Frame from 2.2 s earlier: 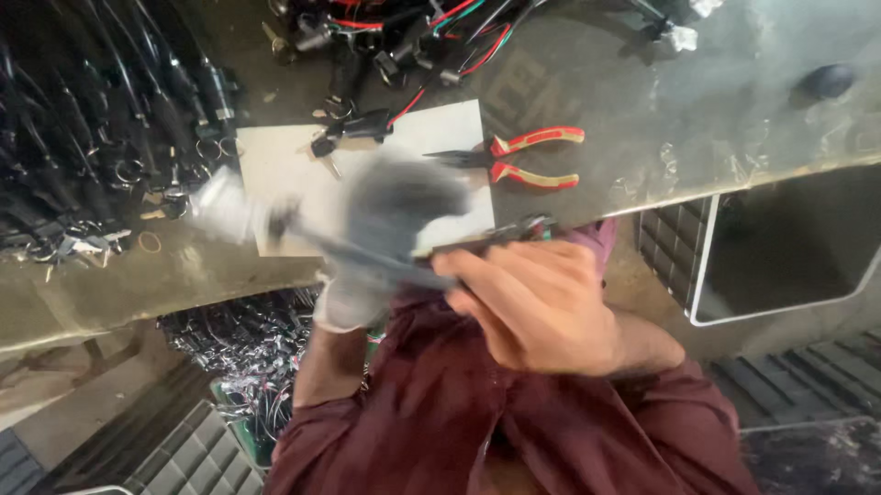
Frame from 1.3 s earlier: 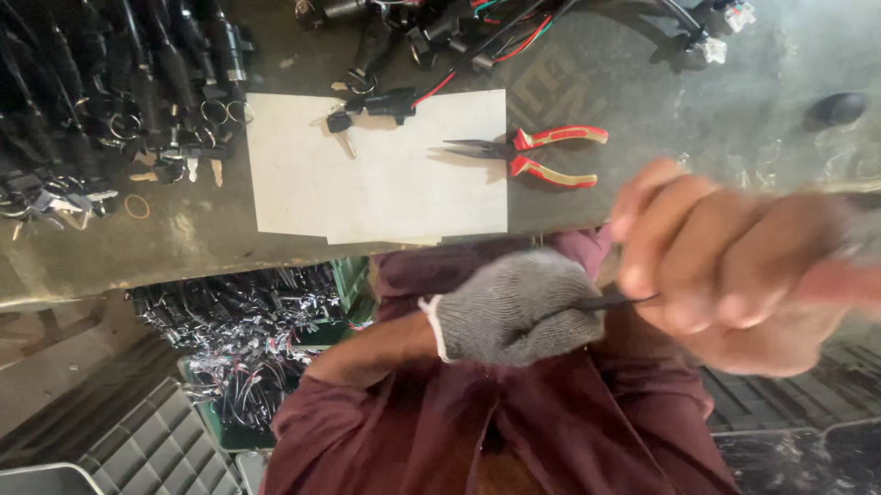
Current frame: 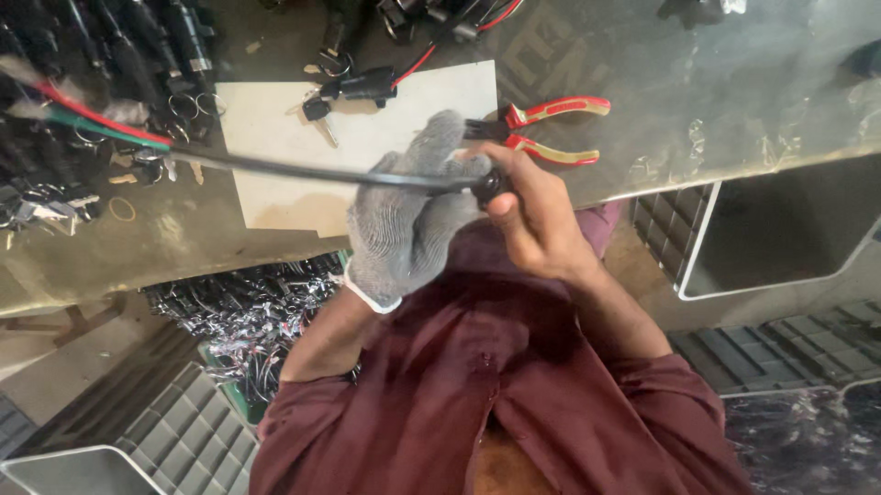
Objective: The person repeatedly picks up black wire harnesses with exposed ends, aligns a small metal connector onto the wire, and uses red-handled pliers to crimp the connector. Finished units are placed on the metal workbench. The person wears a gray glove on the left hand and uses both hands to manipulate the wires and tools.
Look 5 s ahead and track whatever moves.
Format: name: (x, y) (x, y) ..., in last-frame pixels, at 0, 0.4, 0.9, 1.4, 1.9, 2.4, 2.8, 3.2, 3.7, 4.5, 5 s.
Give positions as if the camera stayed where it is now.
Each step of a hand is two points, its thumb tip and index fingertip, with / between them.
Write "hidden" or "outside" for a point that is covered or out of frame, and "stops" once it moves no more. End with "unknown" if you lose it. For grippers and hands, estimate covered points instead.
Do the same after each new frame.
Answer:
red and yellow needle-nose pliers: (518, 129) (518, 129) (518, 129) (514, 139) (595, 160) (538, 175) (528, 179) (531, 188) (541, 198) (568, 100) (568, 100)
black key-switch wire harness: (365, 179) (361, 166) (395, 186) (372, 58) (541, 120) (547, 131) (516, 131) (552, 121) (575, 152) (142, 92) (142, 92)
black key-switch wire harness: (399, 78) (399, 78) (399, 78) (399, 78) (399, 78) (399, 78) (399, 78) (399, 78) (399, 78) (409, 58) (533, 131)
left hand: (476, 205)/(466, 161) (494, 239)/(497, 179) (478, 238)/(484, 226) (399, 163)/(423, 134) (465, 200)/(491, 163) (473, 237)/(484, 154) (496, 213)/(460, 132) (463, 190)/(457, 145) (497, 262)/(508, 173) (397, 125)/(373, 53) (437, 212)/(456, 163)
right hand: (494, 201)/(477, 157) (488, 210)/(463, 196) (470, 248)/(443, 235) (458, 205)/(502, 121) (526, 175)/(543, 153) (492, 173)/(526, 152) (500, 185)/(528, 153) (507, 184)/(534, 169) (490, 189)/(516, 169) (453, 59)/(444, 31) (526, 183)/(507, 169)

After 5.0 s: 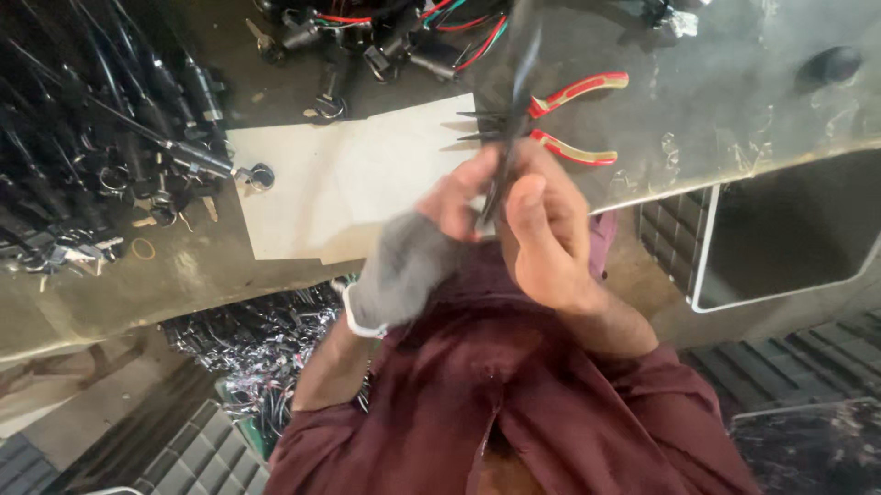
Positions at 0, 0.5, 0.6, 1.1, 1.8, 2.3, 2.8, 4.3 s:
red and yellow needle-nose pliers: (540, 122) (540, 122) (540, 122) (540, 122) (540, 122) (540, 122) (540, 122) (539, 145)
black key-switch wire harness: (507, 154) (401, 254) (403, 244) (541, 322) (353, 194) (355, 260) (368, 178) (457, 127)
left hand: (432, 235)/(448, 188) (271, 246)/(331, 193) (315, 224)/(341, 188) (576, 344)/(575, 321) (448, 218)/(445, 193) (484, 232)/(450, 184) (485, 224)/(479, 190) (437, 196)/(454, 169)
right hand: (509, 202)/(491, 190) (419, 272)/(433, 253) (424, 257)/(447, 248) (687, 344)/(611, 364) (479, 220)/(460, 192) (512, 221)/(482, 183) (488, 215)/(475, 197) (518, 182)/(564, 118)

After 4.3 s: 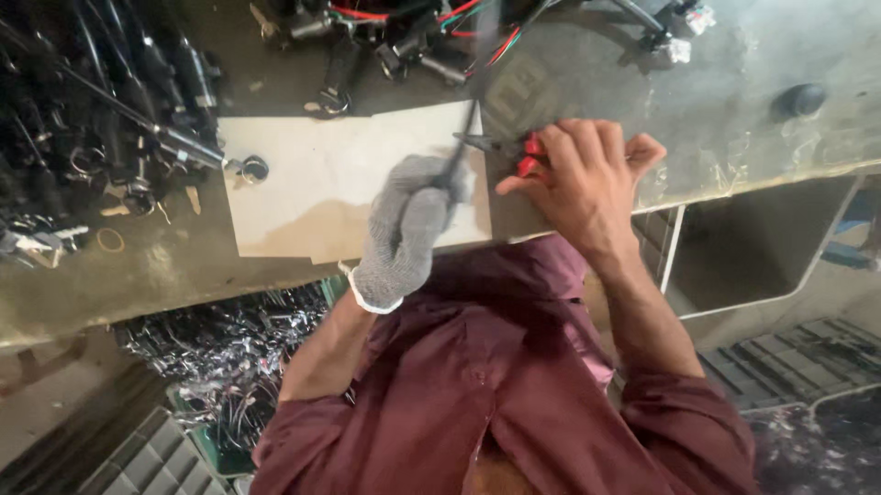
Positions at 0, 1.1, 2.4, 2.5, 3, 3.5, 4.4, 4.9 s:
red and yellow needle-nose pliers: (533, 154) (498, 217) (513, 230) (519, 236) (519, 148) (531, 128) stops
black key-switch wire harness: (467, 131) (485, 168) (536, 175) (549, 195) (319, 190) hidden hidden hidden
black key-switch wire harness: hidden hidden hidden hidden hidden hidden (410, 312) (480, 254)
left hand: (434, 198)/(451, 173) (478, 258)/(434, 170) (486, 266)/(456, 187) (488, 290)/(477, 207) (360, 212)/(322, 176) (369, 177)/(289, 109) (430, 222)/(453, 214) (453, 280)/(475, 270)
right hand: (507, 190)/(553, 131) (480, 227)/(490, 192) (479, 218)/(504, 210) (480, 214)/(504, 206) (474, 173)/(513, 115) unknown

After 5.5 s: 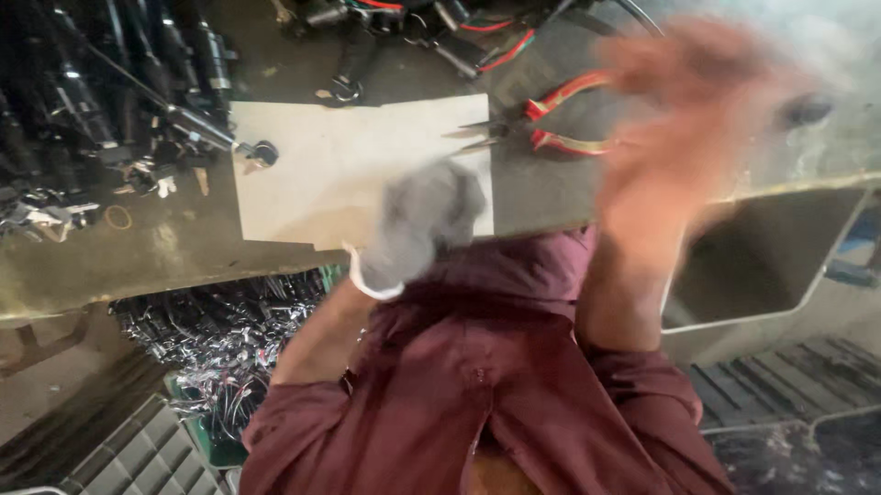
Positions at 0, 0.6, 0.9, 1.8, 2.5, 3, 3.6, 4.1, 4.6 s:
red and yellow needle-nose pliers: (540, 125) (540, 125) (540, 125) (540, 125) (540, 125) (540, 125) (578, 139) (515, 204) (506, 213)
black key-switch wire harness: (461, 193) (363, 191) (353, 169) (373, 168) (407, 154) (454, 107) (515, 127) (552, 178) (524, 164)
left hand: (452, 183)/(482, 199) (453, 219)/(439, 181) (480, 219)/(461, 193) (477, 226)/(461, 178) (488, 252)/(506, 207) (490, 194)/(499, 161) (461, 215)/(484, 193) (427, 242)/(462, 212) (490, 266)/(457, 180)
right hand: (690, 135)/(648, 95) (493, 211)/(494, 171) (507, 222)/(495, 178) (484, 228)/(482, 185) (485, 237)/(471, 235) (496, 198)/(502, 163) (532, 178)/(574, 131) (469, 198)/(508, 182) (479, 212)/(495, 189)

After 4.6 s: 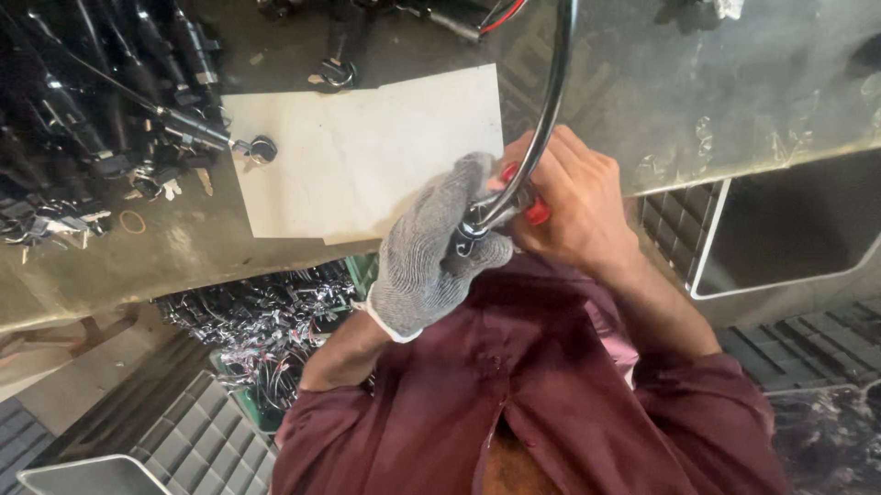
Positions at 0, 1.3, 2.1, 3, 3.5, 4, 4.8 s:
red and yellow needle-nose pliers: (523, 195) (527, 215) (555, 100) stops
black key-switch wire harness: (542, 138) (599, 183) hidden hidden hidden hidden hidden
black key-switch wire harness: hidden hidden hidden (502, 185) (417, 233) (589, 333) (405, 208)
left hand: (508, 250)/(468, 161) (508, 288)/(518, 190) (415, 146)/(354, 63) (472, 188)/(483, 158) (382, 239)/(418, 230) (565, 358)/(574, 337) (482, 196)/(465, 162)
right hand: (495, 192)/(511, 166) (480, 203)/(522, 184) unknown

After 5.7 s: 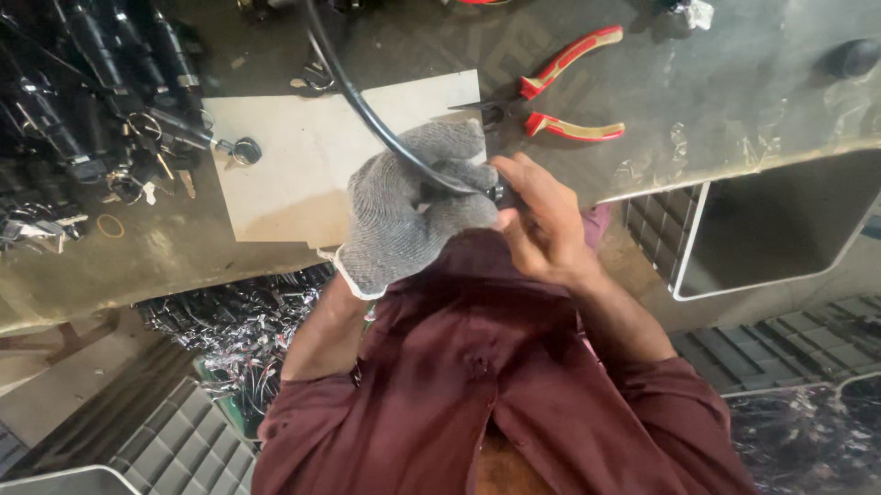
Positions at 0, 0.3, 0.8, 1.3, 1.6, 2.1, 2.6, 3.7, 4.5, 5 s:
red and yellow needle-nose pliers: (533, 106) (533, 106) (533, 106) (533, 106) (533, 106) (539, 120) (529, 177) (532, 197) (528, 200) (527, 125)
black key-switch wire harness: (385, 138) (381, 135) (401, 139) (400, 210) (449, 108) (393, 106) (560, 148) (529, 137) (585, 196) (282, 166)
left hand: (493, 212)/(460, 147) (471, 197)/(453, 161) (492, 225)/(503, 162) (488, 255)/(493, 231) (494, 201)/(496, 155) (428, 193)/(438, 167) (469, 218)/(481, 149) (485, 216)/(454, 154) (487, 257)/(485, 150) (308, 181)/(245, 105)
right hand: (494, 213)/(494, 165) (483, 203)/(475, 169) (483, 199)/(471, 183) (495, 251)/(449, 210) (505, 216)/(494, 152) (508, 146)/(560, 78) (496, 175)/(523, 147) (517, 190)/(541, 181) (503, 190)/(526, 183) (490, 158)/(534, 93)

